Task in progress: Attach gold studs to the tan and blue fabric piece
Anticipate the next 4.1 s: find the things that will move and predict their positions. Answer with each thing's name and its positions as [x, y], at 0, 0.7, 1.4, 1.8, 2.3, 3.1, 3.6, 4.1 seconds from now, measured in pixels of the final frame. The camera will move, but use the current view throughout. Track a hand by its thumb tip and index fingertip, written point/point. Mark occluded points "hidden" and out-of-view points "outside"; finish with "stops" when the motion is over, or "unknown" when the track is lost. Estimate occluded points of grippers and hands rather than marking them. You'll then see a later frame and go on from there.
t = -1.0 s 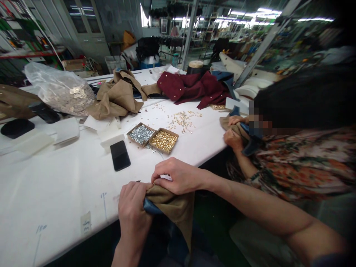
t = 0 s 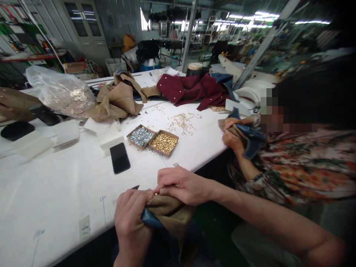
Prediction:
tan and blue fabric piece: [167, 217] [168, 220] [164, 217] [165, 217] [167, 219] [162, 217] [164, 222] [169, 224]
left hand: [151, 198]/[155, 198] [152, 201]/[156, 199] [147, 201]/[150, 199] [148, 204]/[152, 199] [150, 208]/[154, 200] [143, 204]/[147, 200] [144, 213]/[148, 203] [140, 219]/[150, 202]
right hand: [161, 192]/[158, 197] [163, 199]/[161, 202] [158, 194]/[151, 196] [161, 195]/[153, 199] [157, 197]/[156, 199] [152, 190]/[150, 192] [154, 196]/[150, 196] [154, 198]/[151, 197]

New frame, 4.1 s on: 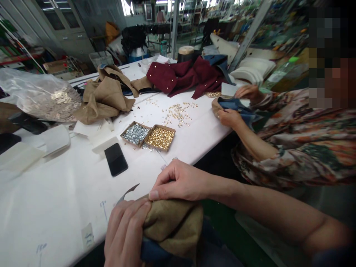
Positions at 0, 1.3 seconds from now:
tan and blue fabric piece: [172, 228] [179, 233]
left hand: [141, 225]/[150, 206] [160, 227]/[162, 212]
right hand: [152, 203]/[151, 200] [169, 213]/[174, 212]

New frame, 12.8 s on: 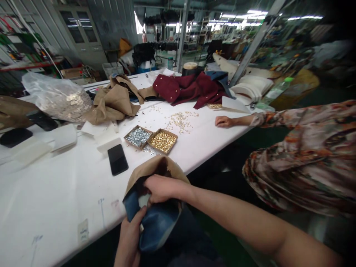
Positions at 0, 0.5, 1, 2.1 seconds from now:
right hand: [148, 204]/[146, 194] [152, 187]/[151, 191] [150, 189]/[146, 192] [146, 192]/[149, 196]

